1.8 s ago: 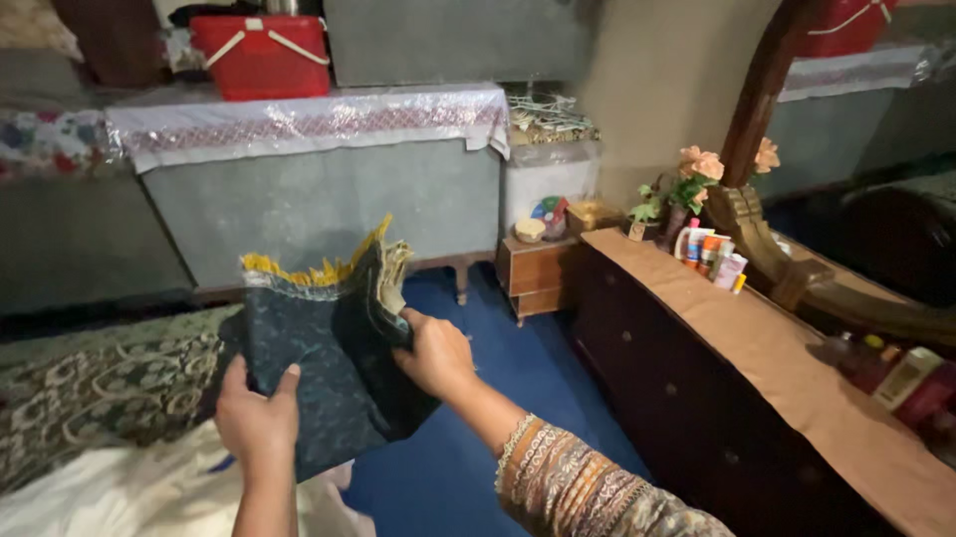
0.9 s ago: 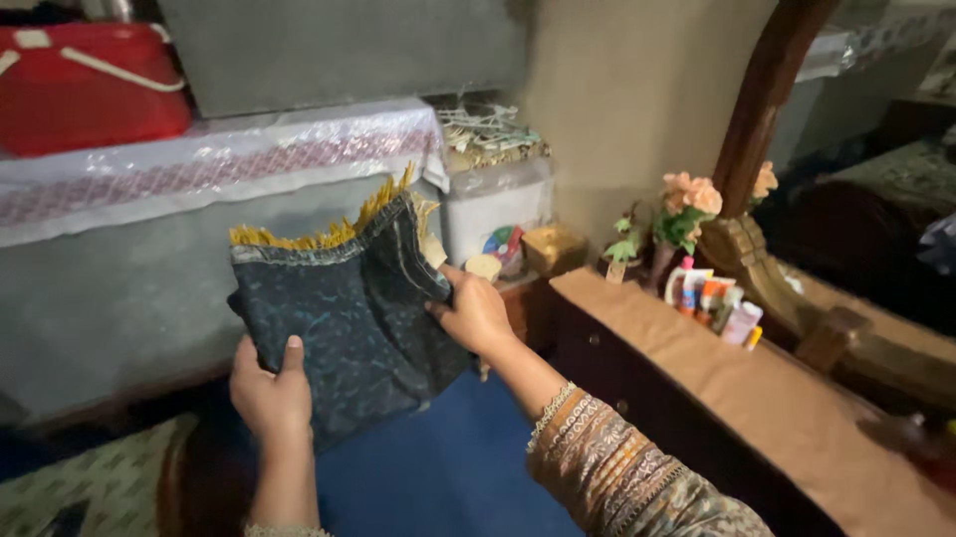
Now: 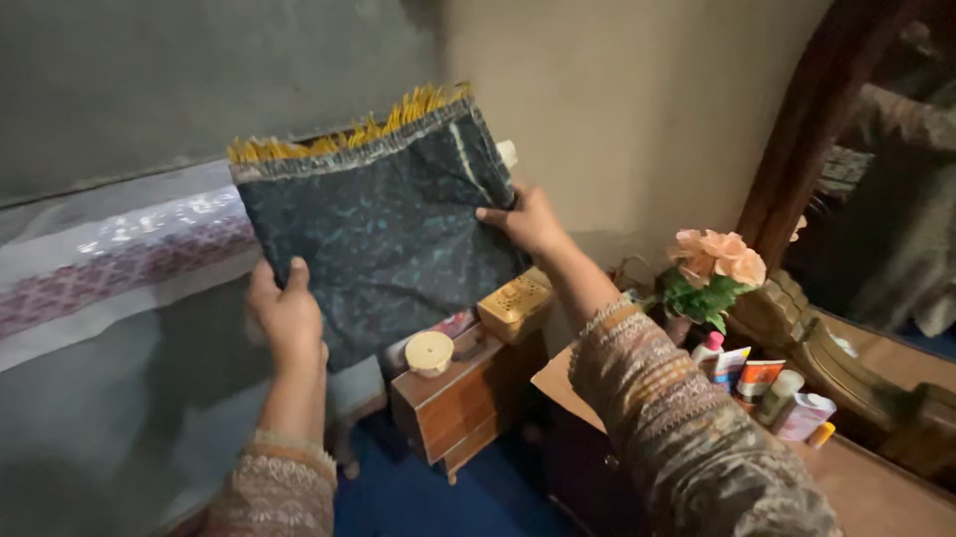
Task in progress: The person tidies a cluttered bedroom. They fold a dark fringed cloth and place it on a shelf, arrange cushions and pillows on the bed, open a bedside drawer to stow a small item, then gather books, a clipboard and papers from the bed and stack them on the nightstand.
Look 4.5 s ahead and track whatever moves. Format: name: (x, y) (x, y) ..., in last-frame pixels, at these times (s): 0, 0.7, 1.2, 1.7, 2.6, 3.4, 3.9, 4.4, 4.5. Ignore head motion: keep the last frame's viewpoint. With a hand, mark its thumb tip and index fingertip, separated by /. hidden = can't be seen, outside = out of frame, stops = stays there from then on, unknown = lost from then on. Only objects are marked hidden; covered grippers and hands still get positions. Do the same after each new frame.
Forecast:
dark folded cloth with yellow fringe: (381, 231) (375, 234) (370, 234) (383, 246) (420, 300) (418, 299) (415, 279) (416, 236) (416, 236)
left hand: (299, 262)/(290, 250) (296, 262)/(292, 249) (293, 270)/(275, 251) (307, 282)/(284, 262) (346, 310)/(333, 302) (406, 290)/(375, 273) (370, 238)/(361, 220) (209, 218)/(131, 155) (149, 230)/(52, 169)
right hand: (480, 217)/(483, 204) (473, 217)/(476, 208) (474, 220)/(478, 213) (489, 234)/(497, 227) (490, 252)/(499, 247) (432, 274)/(450, 241) (402, 225)/(409, 223) (224, 196)/(211, 110) (168, 216)/(146, 120)

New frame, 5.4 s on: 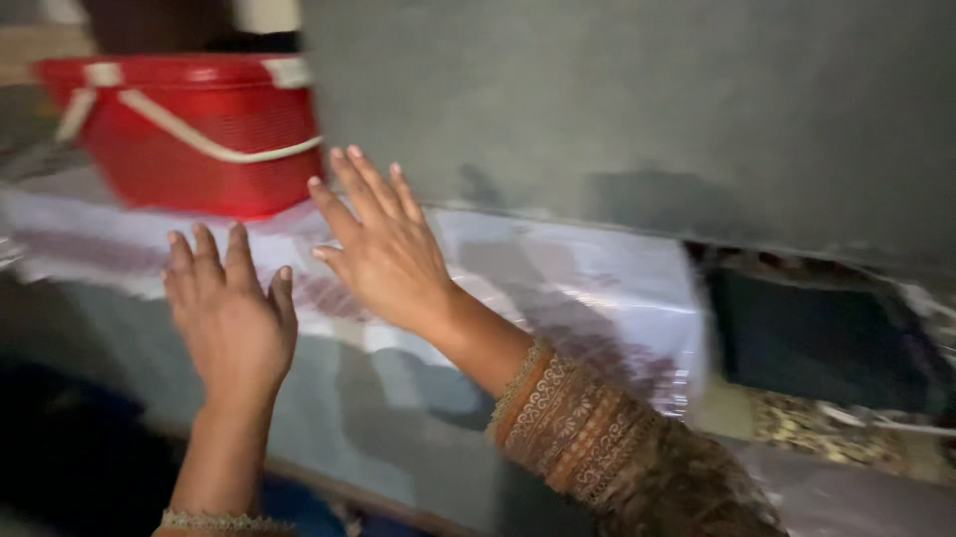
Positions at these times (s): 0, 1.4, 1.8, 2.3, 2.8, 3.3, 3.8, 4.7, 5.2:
left hand: (288, 275)/(234, 226) outside outside outside outside outside unknown
right hand: (316, 255)/(316, 184) outside outside outside outside outside unknown

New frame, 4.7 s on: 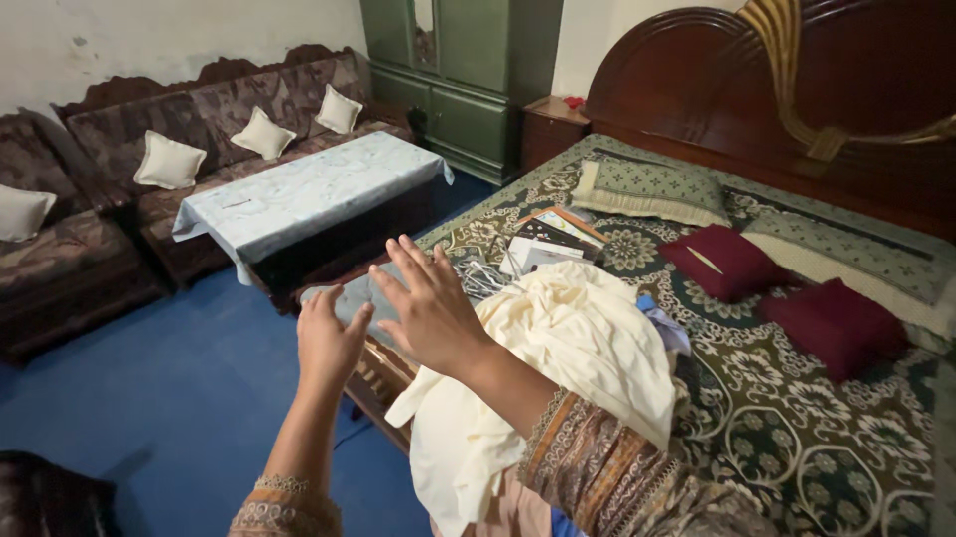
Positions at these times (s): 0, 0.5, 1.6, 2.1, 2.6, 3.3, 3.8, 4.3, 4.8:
grey quilted mat with maroon fringe: (366, 310) (366, 310) (366, 310) (366, 310) (400, 317) (390, 297) (322, 229) (316, 306) (343, 276)
left hand: (371, 306)/(341, 285) (380, 251)/(351, 235) (346, 254)/(328, 246) (343, 276)/(318, 268) (341, 303)/(312, 310) (354, 275)/(357, 281) (291, 194)/(284, 191) (251, 268)/(238, 267) (313, 243)/(306, 230)
right hand: (381, 324)/(376, 265) (392, 244)/(390, 197) (336, 244)/(342, 205) (339, 254)/(346, 219) (350, 269)/(357, 239) (360, 259)/(372, 232) (384, 264)/(406, 255) (397, 325)/(422, 329) (380, 275)/(389, 278)

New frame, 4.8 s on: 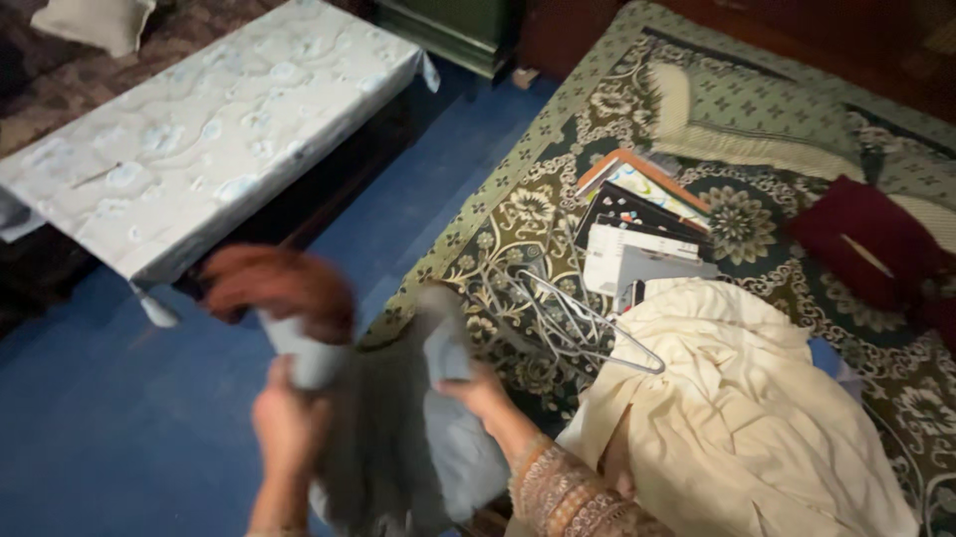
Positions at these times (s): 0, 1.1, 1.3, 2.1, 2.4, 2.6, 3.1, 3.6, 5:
grey quilted mat with maroon fringe: (381, 410) (560, 351) (603, 392) outside outside hidden hidden hidden hidden
left hand: (321, 390)/(294, 357) (499, 268)/(545, 304) (569, 308)/(604, 350) outside unknown
right hand: (440, 385)/(448, 373) (646, 353)/(620, 267) (696, 421)/(688, 330) unknown

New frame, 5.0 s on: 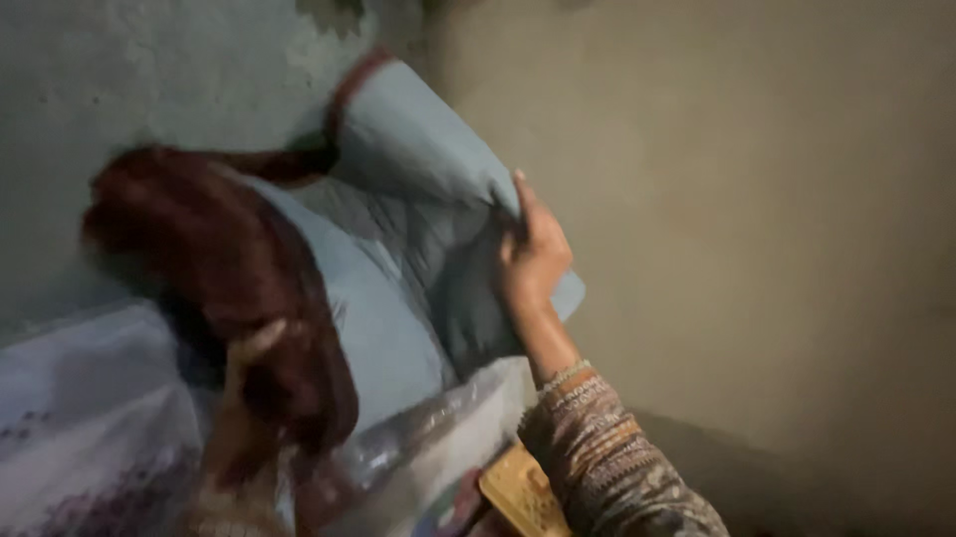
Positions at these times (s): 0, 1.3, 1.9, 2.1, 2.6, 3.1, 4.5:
grey quilted mat with maroon fringe: (358, 268) (270, 377) (238, 409) (226, 414) (202, 392) (200, 318) hidden
left hand: (317, 353)/(289, 334) (157, 379)/(90, 356) (49, 451)/(22, 455) (35, 454)/(12, 443) (81, 388)/(73, 399) outside outside
right hand: (514, 227)/(521, 181) (298, 305)/(324, 245) (238, 313)/(255, 277) (227, 319)/(246, 279) (207, 303)/(208, 300) (16, 186)/outside outside

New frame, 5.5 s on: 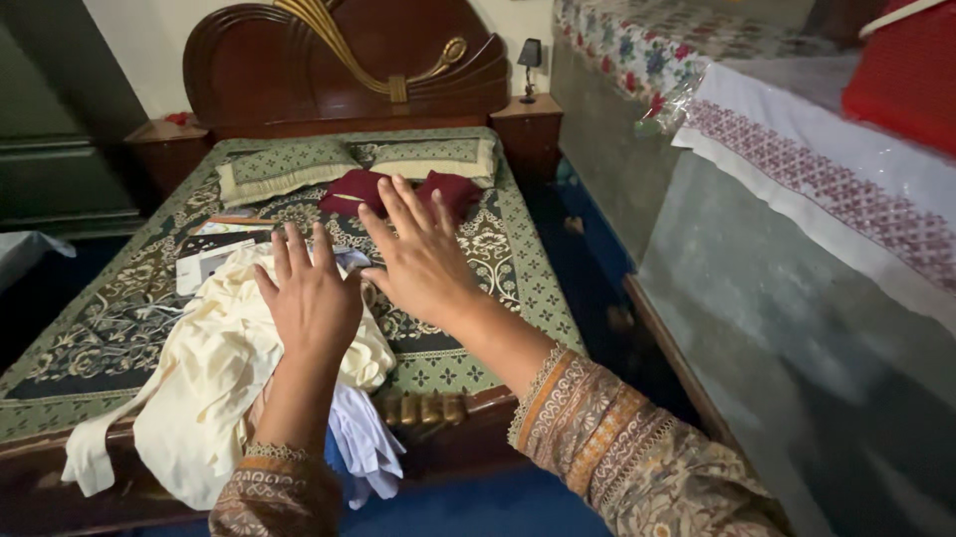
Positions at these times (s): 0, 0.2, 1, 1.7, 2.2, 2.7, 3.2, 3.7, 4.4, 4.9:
left hand: (361, 273)/(315, 222) (383, 250)/(340, 206) (447, 207)/(408, 192) (446, 164)/(412, 148) (463, 147)/(432, 135) (464, 146)/(437, 137) (457, 135)/(432, 126) (448, 116)/(426, 111) (453, 108)/(440, 105) (425, 127)/(409, 128)
right hand: (362, 277)/(366, 209) (391, 260)/(388, 198) (494, 196)/(480, 157) (482, 153)/(470, 123) (486, 130)/(470, 113) (490, 133)/(475, 115) (487, 121)/(473, 100) (476, 109)/(463, 93) (482, 91)/(469, 79) (455, 96)/(440, 85)

